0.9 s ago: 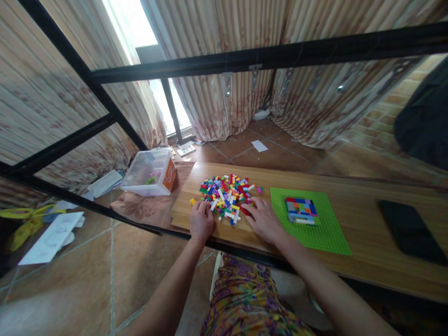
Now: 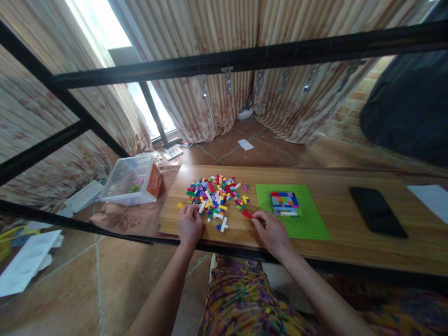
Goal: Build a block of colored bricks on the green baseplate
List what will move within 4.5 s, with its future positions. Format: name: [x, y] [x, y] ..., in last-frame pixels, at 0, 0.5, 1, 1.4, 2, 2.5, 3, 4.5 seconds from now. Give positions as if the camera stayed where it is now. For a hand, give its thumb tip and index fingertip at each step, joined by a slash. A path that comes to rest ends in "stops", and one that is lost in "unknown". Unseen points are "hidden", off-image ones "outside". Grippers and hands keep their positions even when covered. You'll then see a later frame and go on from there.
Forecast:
long red brick: [248, 215] [262, 226] [283, 208] [282, 208] [283, 206] [283, 206] [281, 207] [283, 211]
right hand: [255, 218]/[252, 220] [269, 227]/[264, 228] [287, 210]/[283, 211] [287, 210]/[282, 210] [293, 207]/[291, 208] [293, 205]/[291, 209] [285, 205]/[295, 198] [276, 210]/[294, 195]

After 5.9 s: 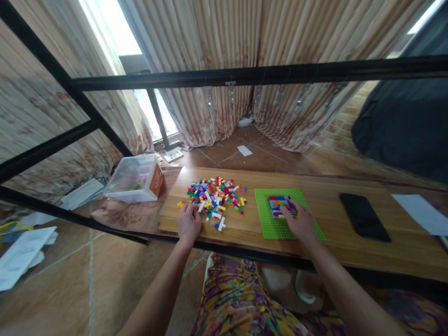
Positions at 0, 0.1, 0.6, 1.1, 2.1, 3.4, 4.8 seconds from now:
red brick: hidden hidden hidden hidden hidden [239, 200] [270, 211]
left hand: [194, 210]/[199, 209] [194, 210]/[199, 209] [195, 211]/[199, 209] [204, 214]/[197, 204] [225, 211]/[215, 195] [219, 206]/[213, 196] [216, 204]/[214, 198]
right hand: [282, 208]/[287, 201] [283, 208]/[288, 202] [284, 209]/[288, 202] [250, 198]/[245, 194] [237, 205]/[231, 205] [243, 203]/[240, 206] [267, 213]/[263, 209]

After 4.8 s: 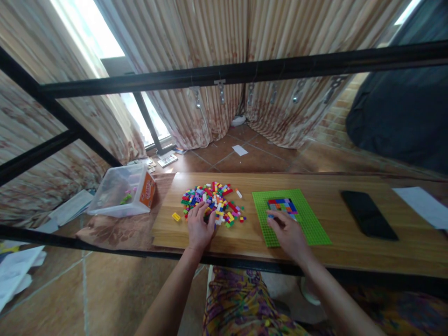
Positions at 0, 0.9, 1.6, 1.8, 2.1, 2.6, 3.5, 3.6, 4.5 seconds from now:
red brick: [272, 216] [277, 203] [273, 202] stops
right hand: [269, 219]/[265, 214] [282, 212]/[275, 211] [281, 212]/[271, 203] [281, 212]/[271, 204] [282, 212]/[272, 206] [287, 205]/[284, 199] [278, 205]/[288, 197] [278, 205]/[287, 198] [274, 226]/[280, 208]

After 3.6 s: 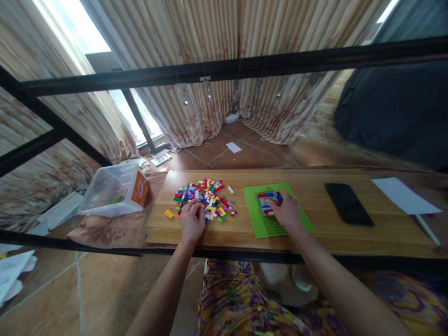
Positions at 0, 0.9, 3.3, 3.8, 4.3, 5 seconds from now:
right hand: [268, 199]/[277, 192] [264, 219]/[269, 202] [269, 222]/[274, 205] stops

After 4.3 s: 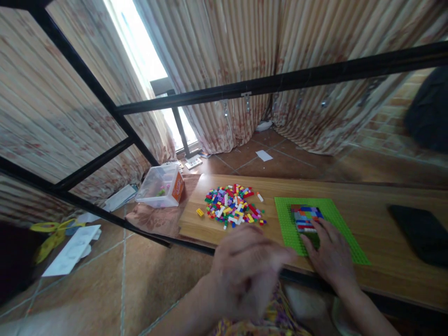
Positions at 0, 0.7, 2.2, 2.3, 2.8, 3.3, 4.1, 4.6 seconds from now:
left hand: [271, 268]/[284, 259] [209, 204]/[207, 194] [207, 209]/[210, 206] [207, 209]/[210, 206] [206, 210]/[210, 206] [210, 209]/[211, 209] [287, 229]/[295, 224] [302, 229]/[309, 231]

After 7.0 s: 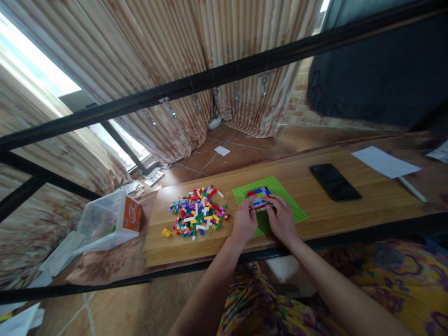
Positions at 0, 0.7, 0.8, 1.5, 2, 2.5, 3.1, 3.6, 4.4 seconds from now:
right hand: [267, 206]/[263, 201] [268, 207]/[263, 201] [268, 207]/[263, 201] [267, 208]/[263, 201] [267, 208]/[263, 201] [266, 208]/[262, 201] [269, 195]/[266, 189] [248, 190]/[252, 183] [259, 207]/[266, 187]

